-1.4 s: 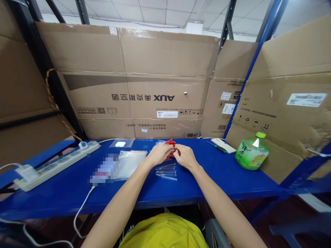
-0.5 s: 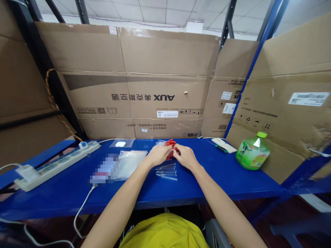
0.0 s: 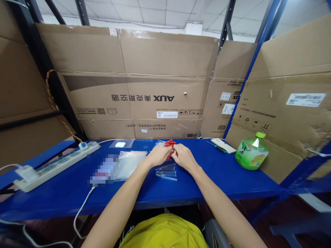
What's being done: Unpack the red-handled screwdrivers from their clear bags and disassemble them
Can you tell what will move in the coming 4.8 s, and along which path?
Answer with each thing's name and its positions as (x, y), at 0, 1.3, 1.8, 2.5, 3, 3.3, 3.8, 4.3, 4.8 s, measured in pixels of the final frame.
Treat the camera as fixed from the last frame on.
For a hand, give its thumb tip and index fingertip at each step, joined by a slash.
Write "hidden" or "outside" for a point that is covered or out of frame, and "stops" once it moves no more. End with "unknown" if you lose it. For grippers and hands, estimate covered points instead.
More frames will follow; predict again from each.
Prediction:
red-handled screwdriver with clear shaft: (173, 149) (169, 146) (184, 148) (182, 150) hidden hidden hidden hidden hidden
red-handled screwdriver with clear shaft: hidden hidden hidden hidden hidden hidden hidden (168, 157) (150, 175)
left hand: (172, 152)/(171, 155) (165, 143)/(163, 146) (169, 160)/(169, 158) (169, 163)/(169, 162) (163, 161)/(164, 159) (161, 160)/(162, 160) (163, 160)/(163, 161) (167, 156)/(166, 159) (166, 153)/(166, 154)
right hand: (175, 152)/(174, 154) (174, 148)/(173, 150) (184, 146)/(186, 148) (184, 148)/(183, 149) (180, 148)/(180, 149) (178, 150)/(178, 152) (176, 160)/(174, 156) (175, 157)/(175, 154) (175, 154)/(173, 149)

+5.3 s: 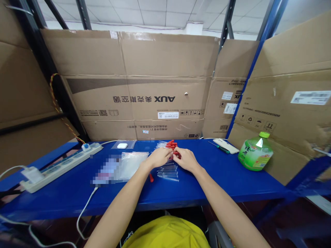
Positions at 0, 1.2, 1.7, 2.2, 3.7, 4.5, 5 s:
red-handled screwdriver with clear shaft: (173, 153) (175, 151) (175, 152) (175, 152) (169, 144) stops
left hand: (173, 153)/(172, 157) (173, 153)/(172, 154) (173, 154)/(172, 158) (175, 153)/(175, 157) (170, 146)/(168, 148) (169, 147)/(171, 147) (170, 147)/(171, 148)
right hand: (175, 155)/(174, 156) (175, 152)/(175, 154) (176, 155)/(176, 157) (177, 154)/(176, 156) (172, 145)/(170, 145) (172, 148)/(171, 148) (173, 147)/(172, 148)

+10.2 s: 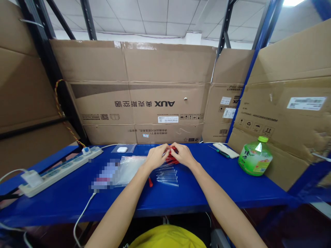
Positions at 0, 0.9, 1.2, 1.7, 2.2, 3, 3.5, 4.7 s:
red-handled screwdriver with clear shaft: (151, 181) (151, 181) (151, 181) (151, 181) (151, 181) (154, 172) (166, 147) (168, 146)
red-handled screwdriver with clear shaft: (170, 148) (172, 148) (171, 147) (187, 141) (181, 153) hidden hidden hidden
left hand: (169, 150)/(169, 151) (170, 150)/(170, 152) (171, 150)/(169, 154) (172, 151)/(170, 154) (171, 169)/(170, 168) (150, 138)/(150, 137) (165, 140)/(166, 144) (159, 142)/(164, 155)
right hand: (171, 150)/(170, 150) (173, 151)/(172, 152) (173, 146)/(175, 153) (185, 139)/(185, 142) (180, 152)/(181, 153) (155, 176)/(154, 176) (169, 153)/(168, 151) (170, 142)/(172, 149)

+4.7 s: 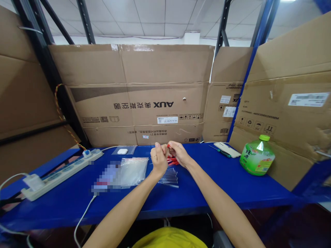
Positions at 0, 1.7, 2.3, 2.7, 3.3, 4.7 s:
red-handled screwdriver with clear shaft: (167, 147) (177, 140) (168, 145) (169, 148) (169, 147) (156, 131)
left hand: (158, 144)/(163, 157) (169, 152)/(166, 160) (168, 144)/(168, 146) (168, 144)/(167, 153) (166, 142)/(163, 153) (153, 126)/(155, 134)
right hand: (169, 143)/(172, 150) (183, 133)/(185, 141) (168, 148)/(168, 146) (168, 151)/(169, 152) (171, 150)/(172, 152) (182, 145)/(182, 147)

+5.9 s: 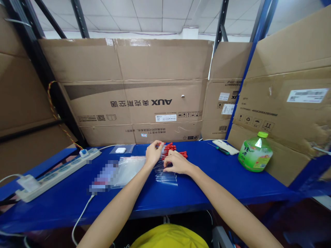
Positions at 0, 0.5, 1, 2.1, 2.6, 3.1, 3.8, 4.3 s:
red-handled screwdriver with clear shaft: (162, 145) (171, 147) (183, 150) hidden hidden hidden hidden hidden
red-handled screwdriver with clear shaft: (172, 162) (172, 162) (173, 159) (158, 143) (169, 145) (169, 146) (151, 137) (162, 134)
left hand: (164, 144)/(163, 145) (173, 149)/(170, 149) (175, 158)/(176, 155) (161, 140)/(160, 139) (168, 143)/(167, 146) (168, 142)/(167, 148) (156, 137)/(155, 137) (166, 135)/(164, 136)
right hand: (163, 171)/(166, 168) (173, 151)/(173, 150) (183, 150)/(185, 150) (190, 156)/(191, 156) (173, 147)/(173, 145) (173, 148)/(173, 150) (179, 145)/(178, 145) (164, 169)/(165, 167)

